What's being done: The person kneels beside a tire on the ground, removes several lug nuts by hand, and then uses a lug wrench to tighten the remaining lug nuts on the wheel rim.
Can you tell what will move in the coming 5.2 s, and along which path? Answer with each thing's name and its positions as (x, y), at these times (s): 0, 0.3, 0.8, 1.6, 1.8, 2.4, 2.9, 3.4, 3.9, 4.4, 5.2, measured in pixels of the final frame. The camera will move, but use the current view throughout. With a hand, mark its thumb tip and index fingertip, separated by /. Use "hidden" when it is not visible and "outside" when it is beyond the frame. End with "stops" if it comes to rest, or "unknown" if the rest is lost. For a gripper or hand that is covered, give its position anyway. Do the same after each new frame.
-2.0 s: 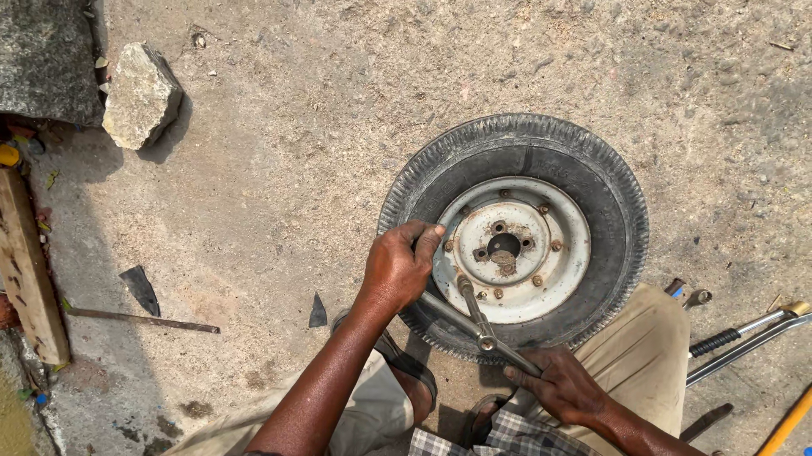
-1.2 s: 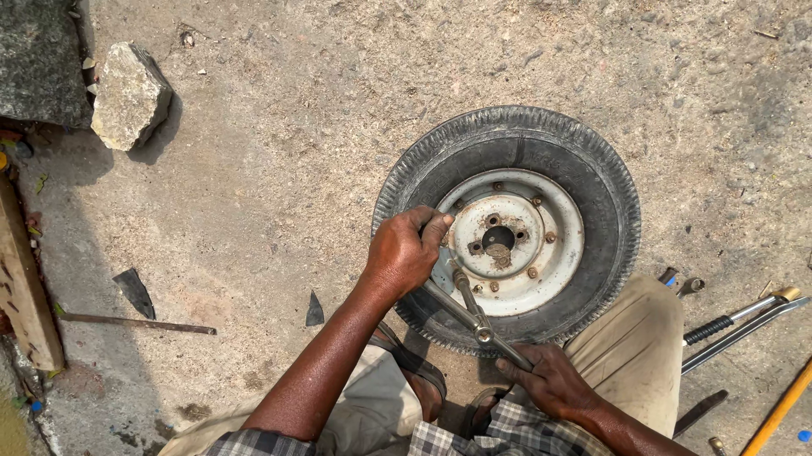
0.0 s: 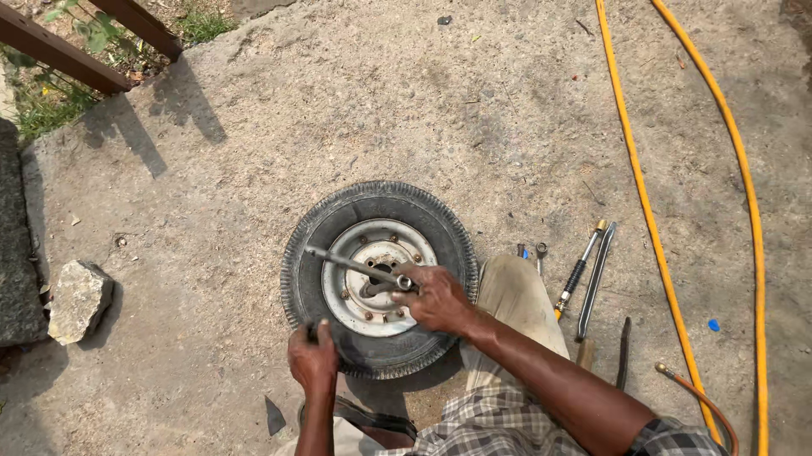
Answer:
metal T-handle lug wrench: (398, 281) (594, 209) (584, 214) (433, 294) (432, 301) (449, 295) (460, 301) (455, 302) (448, 303) (429, 304) (422, 329)
left hand: (324, 320)/(311, 319) (398, 327)/(378, 317) (404, 329)/(384, 320) (296, 261)/(294, 252) (298, 218)/(296, 210) (355, 197)/(354, 193) (364, 187)/(362, 182) (371, 192)/(369, 188) (366, 242)/(357, 241) (374, 305)/(371, 318) (348, 272)/(347, 287)
right hand: (403, 293)/(401, 274) (579, 214)/(579, 211) (577, 213)/(578, 208) (440, 307)/(441, 302) (437, 313)/(437, 305) (439, 311)/(448, 305) (479, 310)/(440, 291) (453, 319)/(456, 293) (441, 313)/(447, 288) (442, 305)/(453, 279) (449, 339)/(462, 331)

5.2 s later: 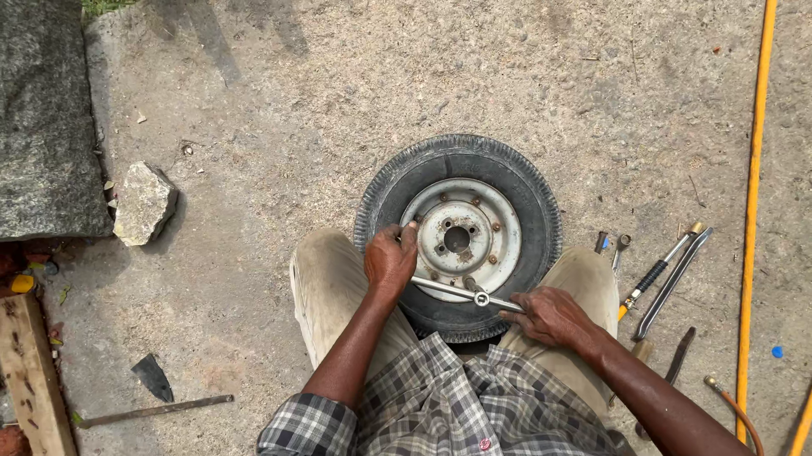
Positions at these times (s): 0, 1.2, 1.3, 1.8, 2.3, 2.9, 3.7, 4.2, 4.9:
metal T-handle lug wrench: (480, 298) (492, 322) (492, 320) (477, 300) (526, 258) (526, 264) (520, 234) (533, 253) (547, 263)
left hand: (415, 225)/(409, 239) (487, 210)/(476, 212) (485, 209)/(472, 210) (429, 256)/(418, 260) (467, 242)/(459, 253) (492, 303)/(490, 306) (396, 220)/(376, 212) (417, 227)/(362, 221) (420, 229)/(365, 222)
right hand: (505, 312)/(517, 306) (501, 352)/(504, 361) (502, 347)/(503, 353) (496, 306)/(472, 285) (542, 262)/(518, 255) (537, 266)/(502, 257) (500, 242)/(516, 222) (563, 256)/(515, 242) (556, 258)/(561, 232)

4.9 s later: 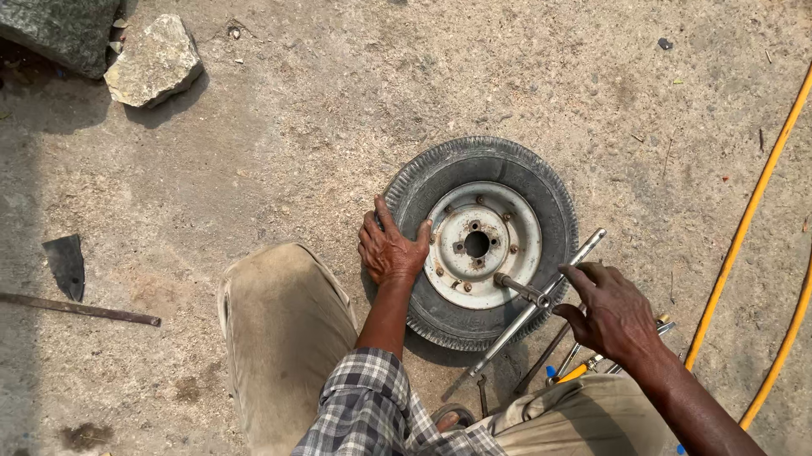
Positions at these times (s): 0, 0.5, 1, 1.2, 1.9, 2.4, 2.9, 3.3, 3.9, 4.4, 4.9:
metal T-handle lug wrench: (542, 301) (542, 283) (546, 286) (543, 280) (535, 274) (526, 255) (522, 298) (532, 297) (535, 297) (531, 298) (491, 288)
left hand: (426, 225)/(374, 196) (425, 225)/(372, 196) (425, 227)/(372, 197) (424, 226)/(371, 197) (419, 226)/(368, 199) (420, 221)/(368, 197) (415, 226)/(365, 198) (419, 228)/(366, 200) (425, 228)/(372, 200) (420, 229)/(367, 201) (390, 225)/(335, 198)
right hand: (554, 300)/(564, 278) (537, 280)/(550, 297) (547, 303)/(522, 279) (541, 278)/(546, 280) (531, 272)/(539, 273) (508, 266)/(502, 244) (541, 299)/(554, 272) (541, 314)/(544, 297) (526, 301)/(549, 304) (512, 294)/(537, 302) (482, 287)/(503, 296)

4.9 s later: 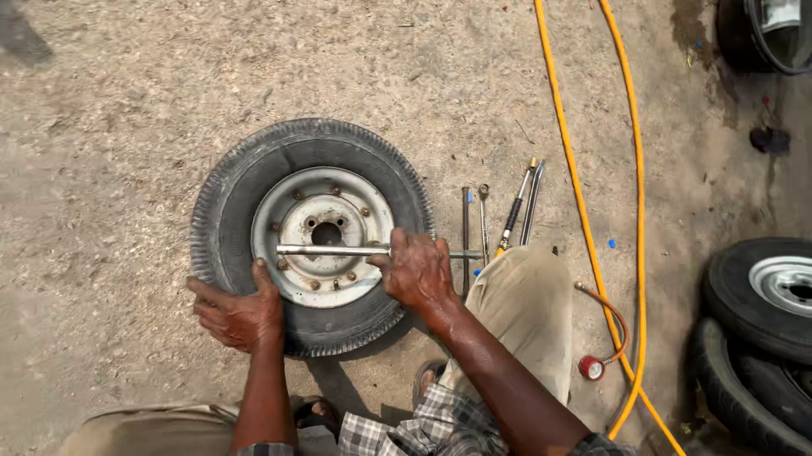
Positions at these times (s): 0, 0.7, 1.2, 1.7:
metal T-handle lug wrench: (382, 252) (397, 261) (411, 200) (415, 203)
left hand: (260, 264)/(185, 283) (266, 259)/(192, 276) (278, 252)/(205, 271) (281, 253)/(208, 270)
right hand: (373, 258)/(397, 250) (402, 258)/(395, 256) (405, 204)/(407, 202) (412, 197)/(400, 212)

